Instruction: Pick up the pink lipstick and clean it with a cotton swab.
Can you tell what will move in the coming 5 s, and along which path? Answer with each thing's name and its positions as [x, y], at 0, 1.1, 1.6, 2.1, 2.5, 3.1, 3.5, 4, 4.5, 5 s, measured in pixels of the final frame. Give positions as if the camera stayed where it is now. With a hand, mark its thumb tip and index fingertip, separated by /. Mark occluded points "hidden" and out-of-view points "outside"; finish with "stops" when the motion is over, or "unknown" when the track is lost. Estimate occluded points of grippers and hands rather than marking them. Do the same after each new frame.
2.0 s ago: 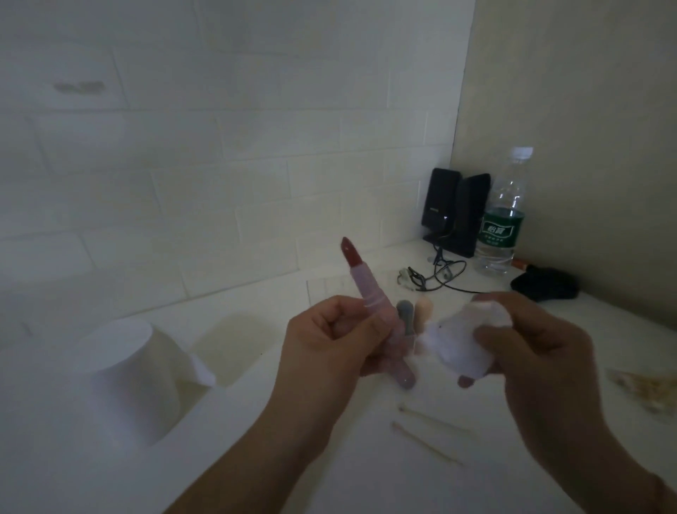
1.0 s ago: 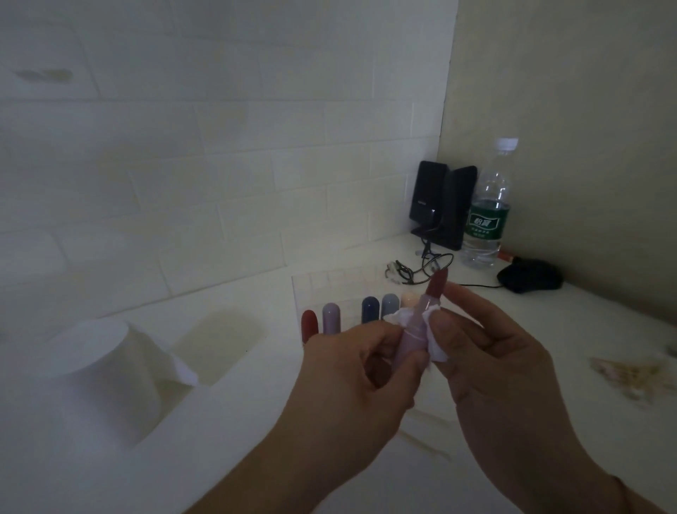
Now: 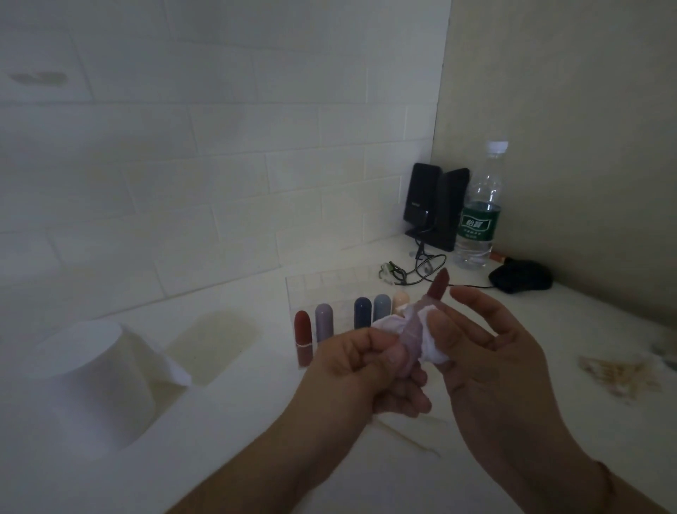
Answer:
pink lipstick: [417, 323] [414, 324] [413, 333] [412, 335] [412, 337] [412, 339] [417, 328] [430, 322] [419, 323] [341, 280]
crumpled white tissue: [423, 333] [426, 322] [434, 323] [436, 328] [436, 337] [436, 342] [441, 338] [439, 329] [431, 334] [533, 317]
left hand: [413, 339]/[423, 360] [439, 363]/[407, 362] [436, 365]/[412, 363] [433, 348]/[402, 370] [425, 353]/[400, 376] [424, 367]/[398, 381] [439, 379]/[427, 382] [416, 333]/[429, 376] [417, 341]/[434, 387] [358, 298]/[384, 309]
right hand: [433, 324]/[441, 286] [422, 317]/[401, 307] [420, 320]/[396, 311] [423, 318]/[402, 316] [419, 316]/[400, 315] [420, 324]/[396, 327] [416, 327]/[388, 353] [416, 317]/[390, 329] [414, 321]/[384, 333] [506, 296]/[513, 293]

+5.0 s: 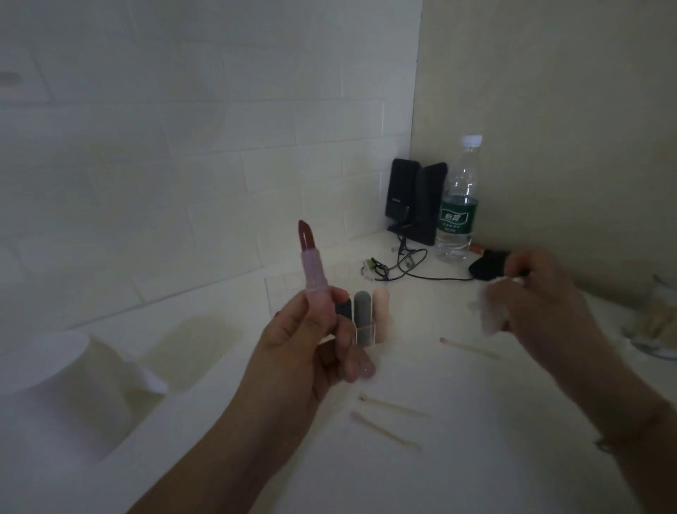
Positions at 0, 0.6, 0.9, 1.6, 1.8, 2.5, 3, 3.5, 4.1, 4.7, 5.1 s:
pink lipstick: [315, 279] [318, 294] [341, 297] [377, 318] [379, 319] [380, 326] [375, 331] [374, 329] [374, 328] [377, 331] [371, 329]
pink lipstick cap: [360, 362] [357, 361] [360, 382] hidden hidden hidden hidden hidden hidden hidden hidden
crumpled white tissue: [493, 307] [481, 372] [464, 377] stops
wooden cotton swab: [470, 349] [470, 349] [458, 296] [396, 309] [404, 304] [406, 314] [404, 321] [395, 332] stops
left hand: [333, 296]/[359, 306] [327, 303]/[358, 317] [353, 303]/[376, 330] [379, 335]/[407, 364] [378, 337]/[408, 364] [379, 343]/[388, 353] [370, 339]/[402, 351] [379, 326]/[394, 348] [378, 348]/[377, 342] [370, 343]/[385, 357] [378, 344]/[373, 351]
right hand: [481, 287]/[488, 284] [475, 340]/[465, 342] [470, 300]/[468, 307] [413, 319]/[407, 322] [418, 314]/[411, 319] [412, 326]/[406, 327] [405, 335]/[405, 336] [400, 341]/[401, 345] stops

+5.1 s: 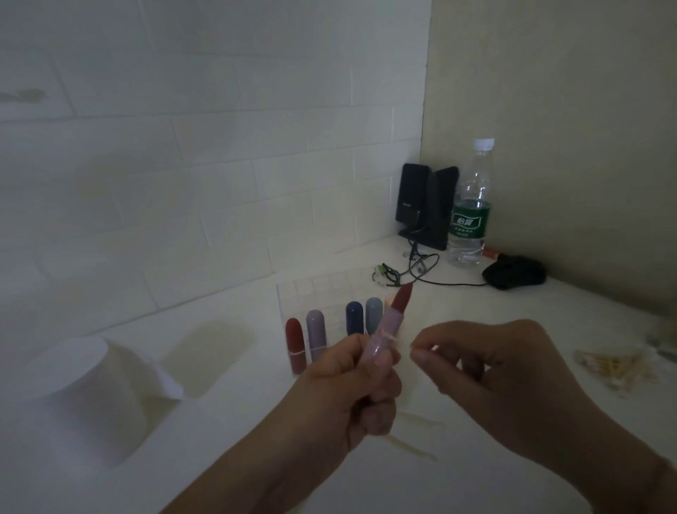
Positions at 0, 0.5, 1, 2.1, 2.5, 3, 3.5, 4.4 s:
pink lipstick: [384, 337] [380, 335] [382, 339] [383, 344] [375, 336] [370, 322] [380, 330] [385, 330]
wooden cotton swab: [408, 344] [418, 331] [408, 345] [416, 335] [444, 317] [432, 388] [432, 404] [432, 404]
left hand: [391, 353]/[386, 359] [390, 350]/[415, 364] [393, 363]/[391, 361] [370, 349]/[413, 376] [374, 347]/[403, 365] [376, 339]/[387, 350] [401, 357]/[395, 354] [407, 373]/[392, 352]
right hand: [413, 350]/[412, 356] [415, 349]/[415, 354] [412, 344]/[413, 351] [411, 353]/[414, 357] [441, 321]/[448, 336] [426, 392]/[444, 405] [555, 292]/[551, 291] [627, 345]/[630, 349]

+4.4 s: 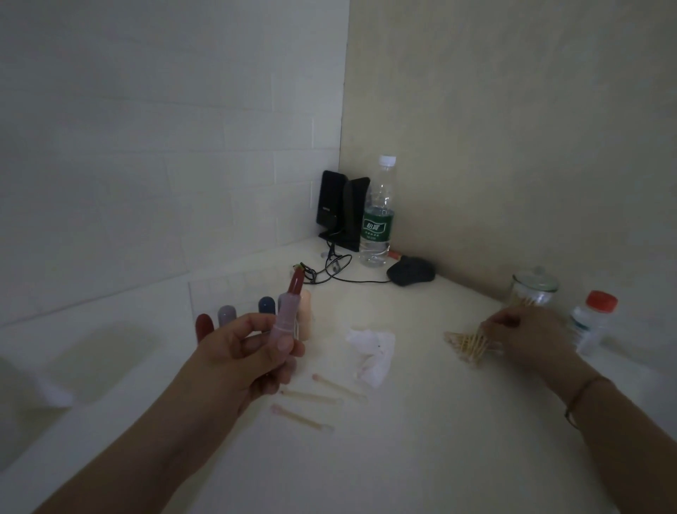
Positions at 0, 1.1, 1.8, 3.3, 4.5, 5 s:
pink lipstick: [286, 318] [285, 315] [263, 309] [192, 303] hidden hidden
pink lipstick cap: [286, 370] [283, 372] hidden [279, 317] hidden hidden
wooden cotton swab: hidden [469, 308] [322, 307] hidden hidden hidden
left hand: [298, 350]/[295, 338] [289, 341]/[297, 337] [279, 322]/[288, 329] [245, 305]/[221, 326] unknown
right hand: [482, 325]/[483, 328] [480, 281]/[476, 287] [334, 301]/[321, 290] [270, 304]/[300, 310] unknown

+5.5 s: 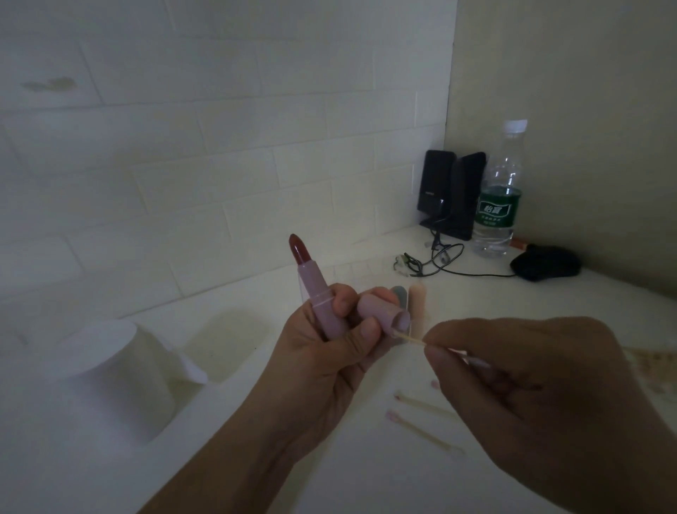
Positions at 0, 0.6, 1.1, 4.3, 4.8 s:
wooden cotton swab: [436, 347] [446, 341] [429, 322] hidden hidden
left hand: [393, 334]/[359, 312] [401, 340]/[361, 316] [373, 325]/[348, 312] unknown
right hand: [430, 365]/[436, 376] [431, 352]/[437, 378] [439, 336]/[444, 360] unknown

